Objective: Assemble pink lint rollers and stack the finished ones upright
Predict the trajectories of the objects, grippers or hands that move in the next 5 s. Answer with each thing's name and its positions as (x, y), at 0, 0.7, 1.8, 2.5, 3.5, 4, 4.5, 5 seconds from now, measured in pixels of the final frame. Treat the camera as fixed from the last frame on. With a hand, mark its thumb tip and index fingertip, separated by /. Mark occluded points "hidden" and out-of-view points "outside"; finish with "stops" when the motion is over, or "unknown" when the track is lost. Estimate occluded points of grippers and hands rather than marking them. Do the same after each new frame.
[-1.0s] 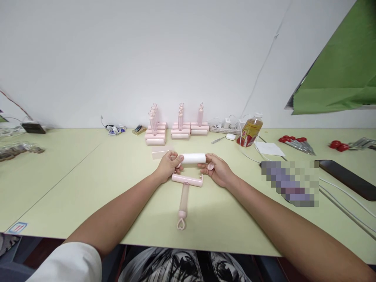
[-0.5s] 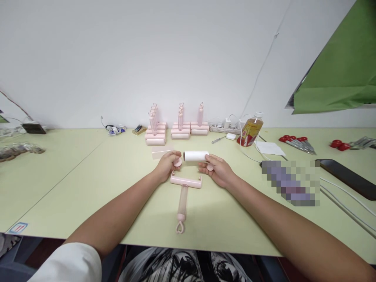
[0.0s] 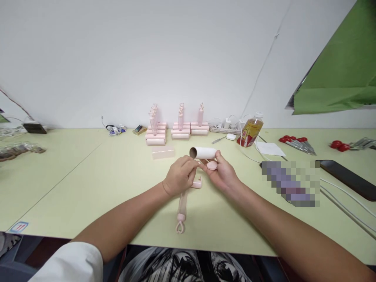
white lint paper roll: (203, 153) (195, 154) (199, 154) (145, 146) (147, 146) (148, 146) (150, 149) (147, 144)
round pink end cap: (212, 165) (206, 166) hidden (169, 162) (169, 162) (169, 159) (170, 160) hidden
left hand: (193, 168)/(200, 168) (203, 173)/(209, 171) (182, 159)/(182, 148) (149, 141)/(141, 136) (154, 141)/(153, 140) (169, 160)/(167, 162) (149, 144)/(148, 143) (173, 154)/(173, 157)
right hand: (217, 151)/(212, 150) (208, 155)/(202, 155) (211, 153)/(206, 154) (203, 159)/(201, 157) (196, 170)/(194, 167) (195, 171)/(193, 169) (195, 170)/(193, 169) (192, 182)/(193, 186)

